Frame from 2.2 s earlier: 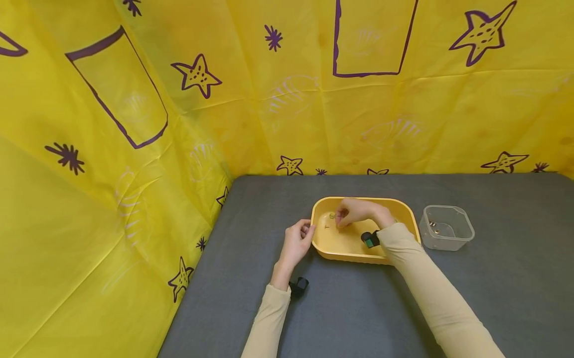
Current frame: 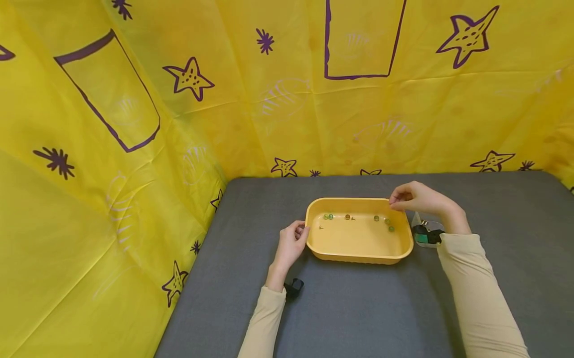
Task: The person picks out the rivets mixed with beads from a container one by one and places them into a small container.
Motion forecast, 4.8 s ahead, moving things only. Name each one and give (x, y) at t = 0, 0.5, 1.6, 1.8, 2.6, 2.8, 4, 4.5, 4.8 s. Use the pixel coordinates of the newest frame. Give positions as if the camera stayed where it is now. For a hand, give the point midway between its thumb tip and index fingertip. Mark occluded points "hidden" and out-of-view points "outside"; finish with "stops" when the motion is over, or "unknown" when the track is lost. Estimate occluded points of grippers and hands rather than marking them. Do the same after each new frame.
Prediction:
small metal rivet: (390, 207) (411, 209) (427, 219) (427, 220) hidden hidden hidden hidden hidden
right hand: (390, 208) (411, 209) (429, 218) (429, 218) (415, 210) (405, 208) (354, 214) (344, 219) (339, 222)

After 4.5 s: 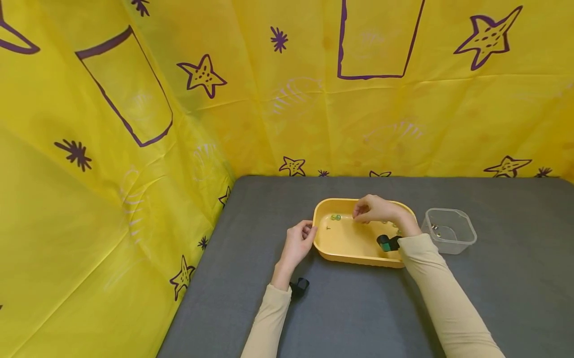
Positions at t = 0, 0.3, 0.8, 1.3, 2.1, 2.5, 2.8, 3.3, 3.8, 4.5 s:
right hand: (353, 221) (347, 223) (337, 227) (330, 229) (324, 231) (325, 232) (325, 231) (325, 232) (325, 231) (331, 225)

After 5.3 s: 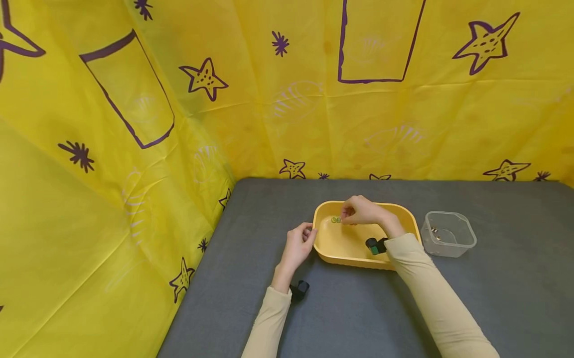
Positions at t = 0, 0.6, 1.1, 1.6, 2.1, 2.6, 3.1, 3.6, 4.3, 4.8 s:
small metal rivet: (342, 222) (355, 218) (367, 217) (380, 214) (393, 212) (408, 212) (421, 217) (431, 222) (437, 223) hidden
right hand: (340, 223) (356, 220) (366, 217) (380, 216) (393, 215) (408, 215) (422, 218) (435, 224) (441, 225) (431, 218)

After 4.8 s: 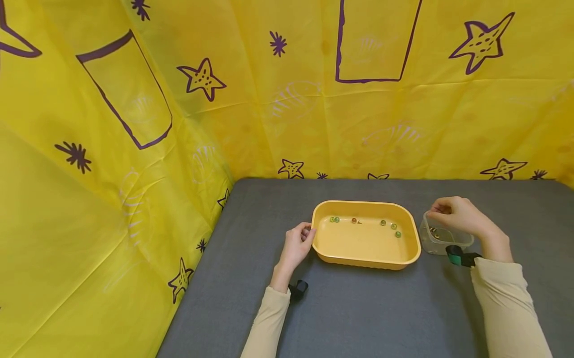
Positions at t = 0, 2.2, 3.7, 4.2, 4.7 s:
right hand: (429, 217) (357, 224) (358, 228) stops

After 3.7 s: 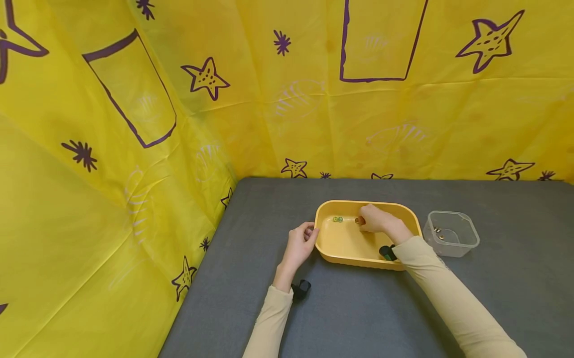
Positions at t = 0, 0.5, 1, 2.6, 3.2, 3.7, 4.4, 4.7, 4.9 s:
small metal rivet: hidden hidden hidden (364, 223) (372, 221) (385, 220) (406, 219) (416, 220) (421, 221)
right hand: (361, 228) (363, 227) (364, 228) (366, 225) (372, 222) (384, 220) (405, 220) (416, 221) (422, 222)

